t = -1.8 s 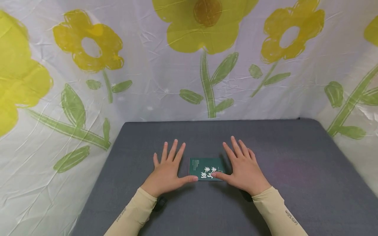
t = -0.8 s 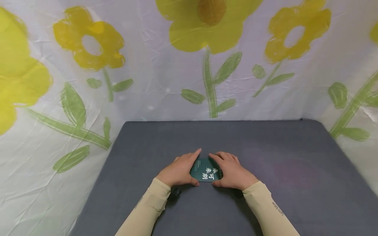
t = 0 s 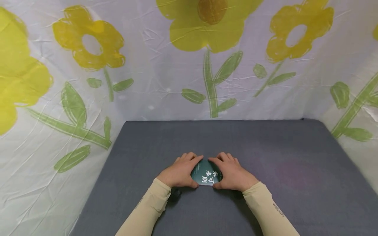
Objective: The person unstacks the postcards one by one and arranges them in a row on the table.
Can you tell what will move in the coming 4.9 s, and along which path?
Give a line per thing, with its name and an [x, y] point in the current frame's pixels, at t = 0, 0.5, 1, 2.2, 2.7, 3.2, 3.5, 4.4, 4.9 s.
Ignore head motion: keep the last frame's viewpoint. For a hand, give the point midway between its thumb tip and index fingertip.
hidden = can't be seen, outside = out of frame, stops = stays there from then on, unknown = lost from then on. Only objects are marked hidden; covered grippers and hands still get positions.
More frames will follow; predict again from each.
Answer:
green postcard with four large characters: [207, 172] [206, 175] [205, 173] [160, 152] [154, 149] [155, 149] [159, 149] stops
red postcard: hidden hidden [198, 181] [198, 181] [198, 181] [198, 181] [198, 181] [206, 177] [205, 177]
left hand: [197, 170] [198, 173] [197, 171] [155, 150] [149, 148] [147, 147] [153, 148] [196, 174] [195, 173]
right hand: [208, 171] [207, 174] [206, 172] [164, 150] [157, 149] [159, 148] [178, 150] [209, 176] [210, 175]

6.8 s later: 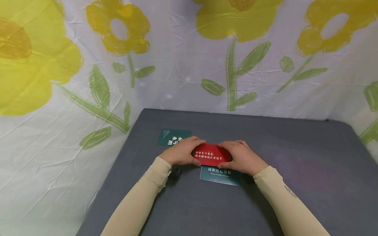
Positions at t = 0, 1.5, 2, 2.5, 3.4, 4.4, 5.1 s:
red postcard: [211, 155] [205, 140] [209, 138] stops
green postcard with two text lines: [220, 174] [220, 174] [220, 174] [220, 174] [221, 171] [223, 168] [240, 151]
left hand: [200, 153] [195, 139] [206, 151] [210, 169] [207, 169] [210, 165] [227, 148]
right hand: [214, 156] [209, 142] [215, 153] [224, 170] [224, 171] [226, 169] [243, 152]

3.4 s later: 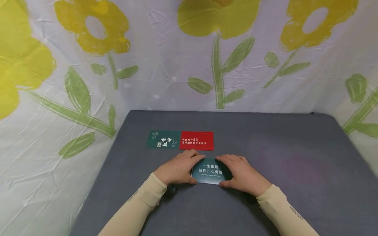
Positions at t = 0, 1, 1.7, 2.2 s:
green postcard with two text lines: [211, 170] [213, 168] [230, 149] [231, 142]
left hand: [198, 169] [200, 165] [217, 146] [219, 139]
right hand: [214, 171] [217, 168] [233, 150] [234, 143]

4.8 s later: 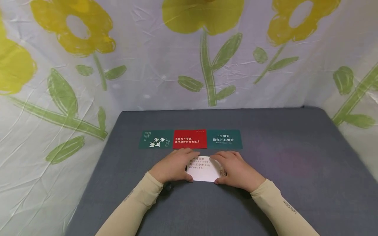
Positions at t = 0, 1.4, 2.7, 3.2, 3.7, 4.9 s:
pale pink postcard: [206, 168] [208, 167] [246, 148] [258, 139] stops
left hand: [193, 167] [195, 166] [233, 146] [246, 136] [248, 135] [223, 146]
right hand: [210, 170] [211, 168] [251, 153] [264, 144] [265, 142] [247, 147]

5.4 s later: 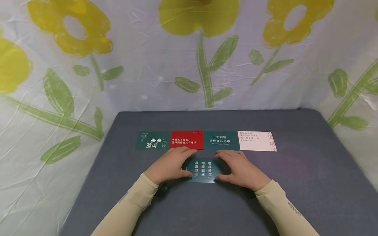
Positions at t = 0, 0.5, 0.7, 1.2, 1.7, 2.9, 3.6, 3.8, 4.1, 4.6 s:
green postcard with three text lines: [203, 170] [203, 170] [203, 171] [203, 170] [203, 170] [205, 169] [244, 158] [256, 152] [269, 148] [285, 142]
left hand: [192, 163] [189, 169] [189, 169] [189, 169] [189, 169] [193, 168] [231, 156] [244, 151] [258, 145] [276, 139]
right hand: [211, 167] [206, 173] [206, 173] [206, 171] [206, 171] [209, 170] [248, 157] [260, 152] [272, 148] [289, 141]

